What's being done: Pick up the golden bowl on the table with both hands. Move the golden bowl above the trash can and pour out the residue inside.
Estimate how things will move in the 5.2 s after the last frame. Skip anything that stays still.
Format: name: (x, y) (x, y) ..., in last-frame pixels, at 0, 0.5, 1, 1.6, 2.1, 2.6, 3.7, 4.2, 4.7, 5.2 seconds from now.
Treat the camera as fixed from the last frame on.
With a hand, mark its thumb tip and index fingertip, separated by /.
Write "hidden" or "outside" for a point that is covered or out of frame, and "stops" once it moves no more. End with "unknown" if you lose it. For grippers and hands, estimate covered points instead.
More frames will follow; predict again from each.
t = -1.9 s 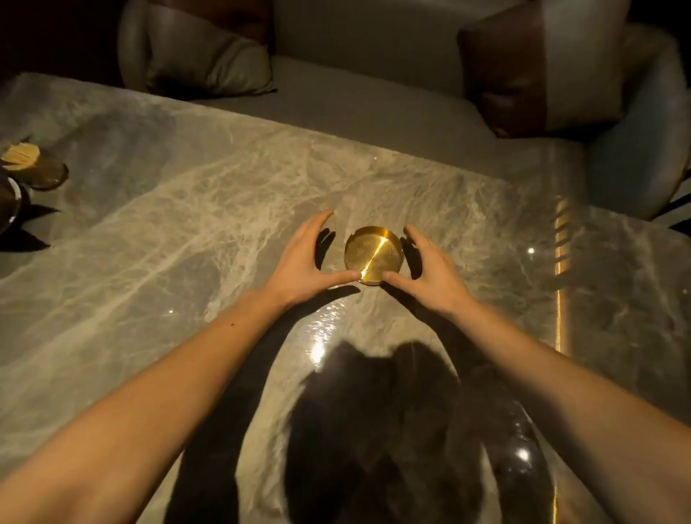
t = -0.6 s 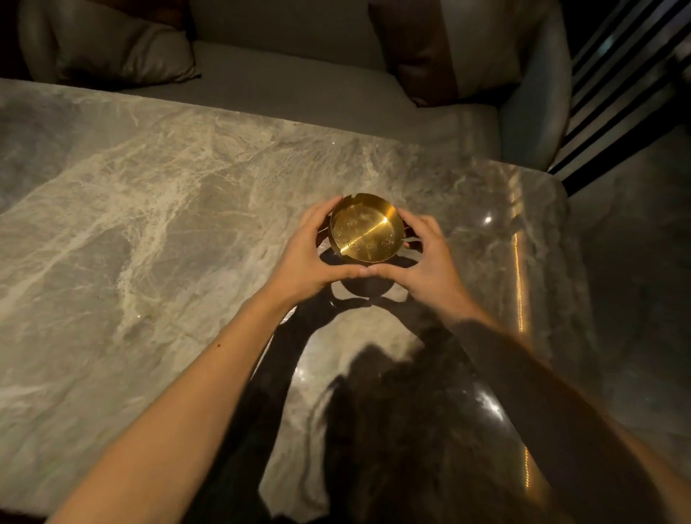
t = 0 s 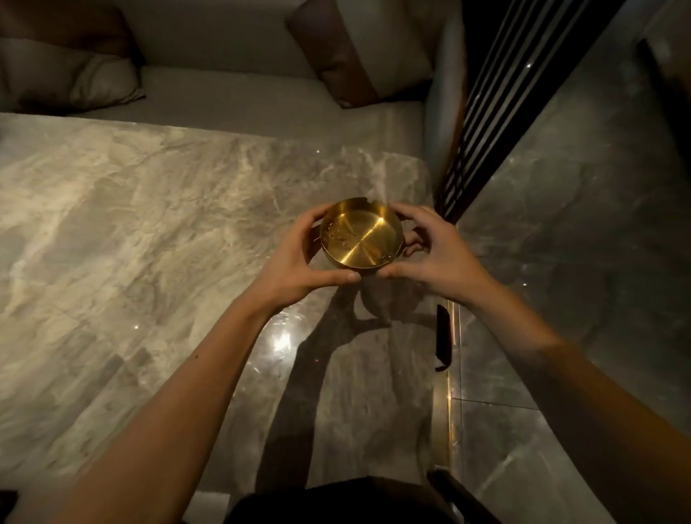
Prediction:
golden metal bowl: (362, 233) (412, 250) (462, 286) (515, 324) (485, 341) (456, 346) (432, 345) stops
left hand: (349, 283)/(333, 215) (401, 295)/(387, 231) (441, 321)/(431, 271) (511, 338)/(490, 310) (480, 348)/(467, 335) (453, 348)/(449, 345) (423, 339)/(423, 344) (424, 333)/(422, 344) (422, 331)/(414, 346) (426, 336)/(417, 337)
right hand: (373, 275)/(381, 204) (428, 294)/(442, 227) (466, 318)/(484, 276) (520, 344)/(530, 322) (490, 353)/(499, 341) (463, 350)/(466, 349) (442, 343)/(442, 345) (443, 337)/(440, 343) (438, 344)/(439, 345) (438, 338)/(441, 339)

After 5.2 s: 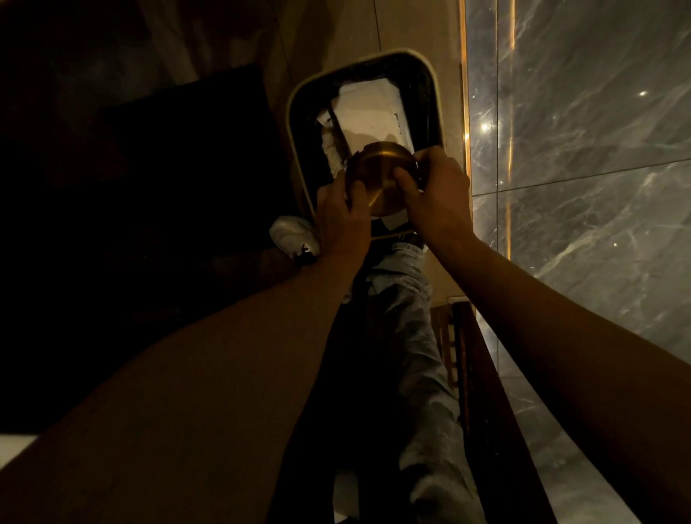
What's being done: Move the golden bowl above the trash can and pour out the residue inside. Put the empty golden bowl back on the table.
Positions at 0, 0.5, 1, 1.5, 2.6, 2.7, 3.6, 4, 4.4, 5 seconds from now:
golden metal bowl: (381, 178) (396, 173) (392, 167) (389, 167) (392, 167) (389, 176) (386, 169) (406, 166) (415, 165) (479, 72)
left hand: (363, 176)/(353, 172) (413, 221)/(364, 152) (406, 212)/(366, 137) (407, 211)/(378, 146) (407, 212)/(381, 147) (406, 218)/(379, 153) (401, 208)/(376, 142) (423, 204)/(390, 154) (409, 134)/(407, 152) (476, 84)/outside
right hand: (397, 169)/(411, 161) (417, 154)/(421, 150) (415, 162)/(420, 132) (393, 184)/(388, 140) (390, 186)/(386, 138) (387, 195)/(381, 148) (392, 194)/(388, 142) (439, 143)/(422, 134) (460, 141)/(437, 149) (605, 71)/(587, 32)

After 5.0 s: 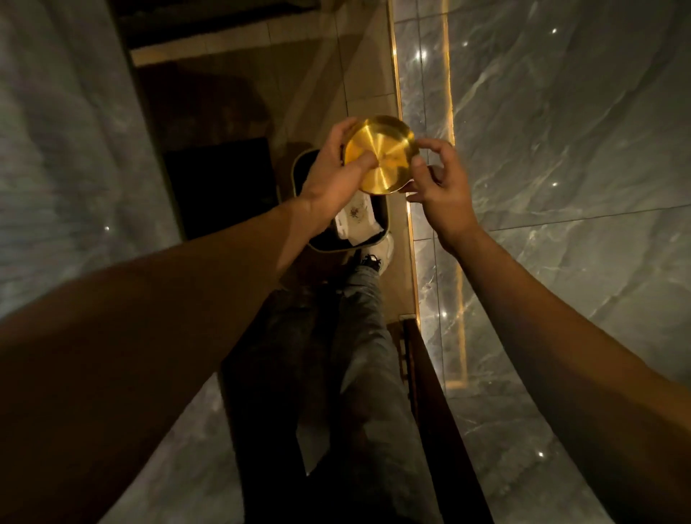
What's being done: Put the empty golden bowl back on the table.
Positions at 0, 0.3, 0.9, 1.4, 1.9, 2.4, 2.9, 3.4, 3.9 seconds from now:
golden metal bowl: (380, 156) (335, 108) outside outside outside outside outside outside outside
left hand: (376, 158)/(360, 122) (353, 193)/(296, 70) outside outside outside outside outside outside outside
right hand: (414, 158)/(414, 147) (393, 116)/(392, 91) outside outside outside outside outside outside outside

